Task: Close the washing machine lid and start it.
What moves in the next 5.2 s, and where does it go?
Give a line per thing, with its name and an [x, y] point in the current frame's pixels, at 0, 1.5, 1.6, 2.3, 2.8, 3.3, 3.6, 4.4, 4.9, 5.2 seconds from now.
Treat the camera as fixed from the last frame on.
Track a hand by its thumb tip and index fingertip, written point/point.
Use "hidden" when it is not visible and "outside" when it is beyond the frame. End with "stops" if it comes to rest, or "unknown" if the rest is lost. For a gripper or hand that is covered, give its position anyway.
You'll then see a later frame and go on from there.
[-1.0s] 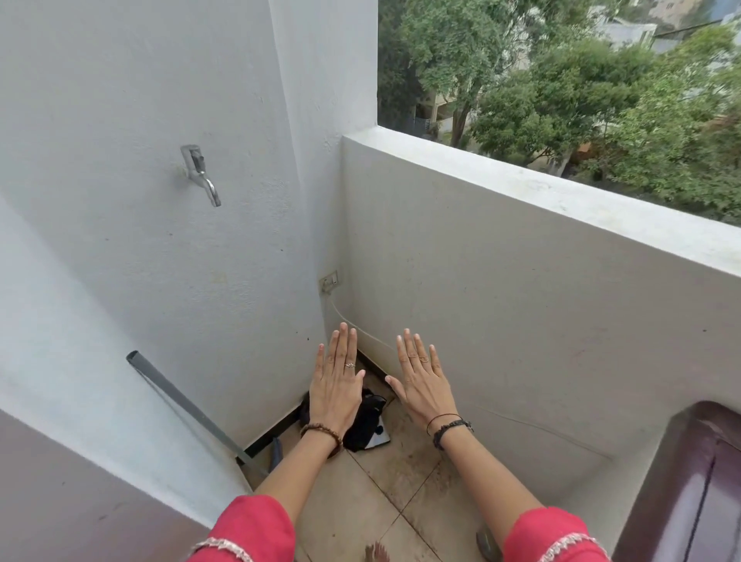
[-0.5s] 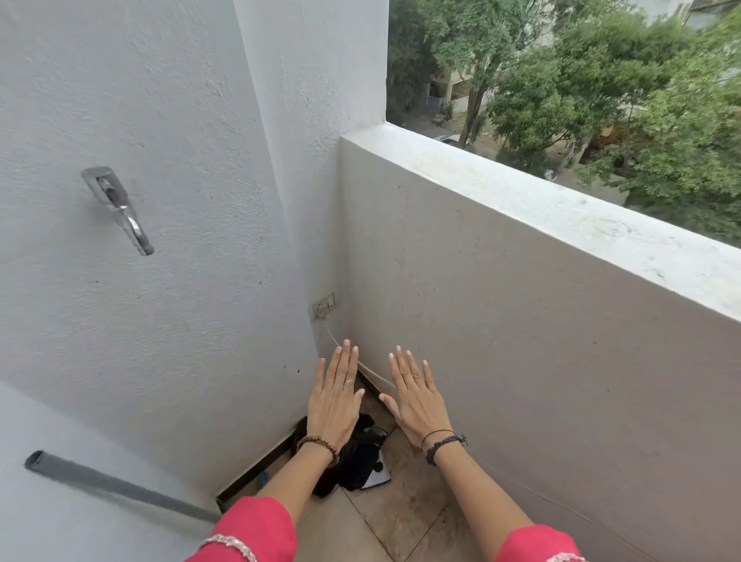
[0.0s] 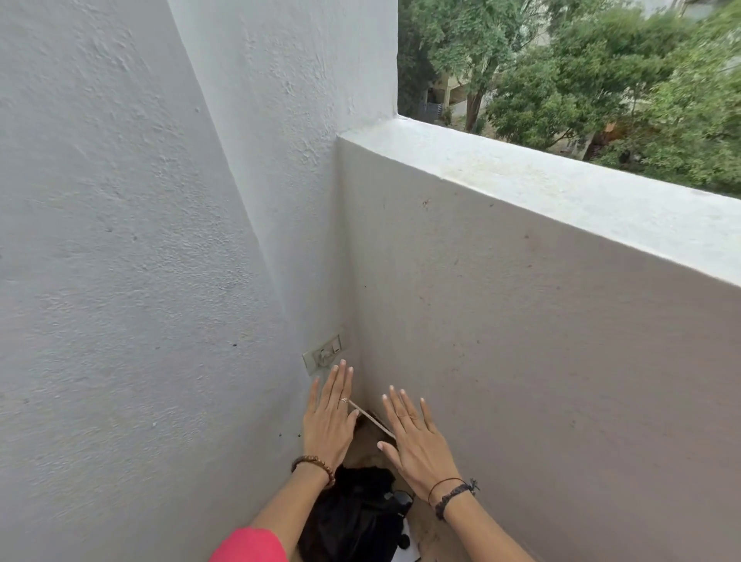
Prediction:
left hand: [357, 409]/[347, 362] [326, 365]/[330, 337] [326, 364]/[330, 336] [335, 382]/[341, 354] [387, 428]/[394, 372] outside/[551, 493] outside unknown
right hand: [381, 429]/[391, 389] [350, 396]/[346, 366] [351, 398]/[348, 370] [363, 414]/[359, 383] [428, 466]/[434, 418] outside unknown

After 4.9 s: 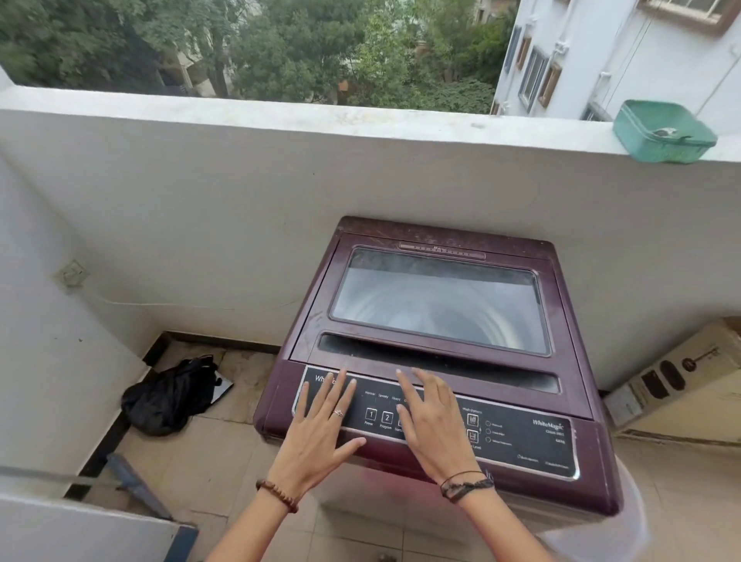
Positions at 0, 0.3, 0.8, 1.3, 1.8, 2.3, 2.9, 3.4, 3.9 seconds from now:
left hand: [363, 437]/[346, 381] [341, 468]/[322, 391] [341, 459]/[324, 394] [341, 459]/[322, 393] [361, 470]/[345, 383] [359, 473]/[343, 385] [360, 473]/[343, 384] [358, 484]/[344, 390] [357, 474]/[345, 393]
right hand: [402, 404]/[401, 372] [384, 456]/[378, 417] [363, 447]/[370, 398] [356, 454]/[365, 404] [378, 452]/[404, 402] [375, 488]/[405, 441] [386, 455]/[406, 406] [390, 457]/[406, 408] [403, 479]/[409, 420]

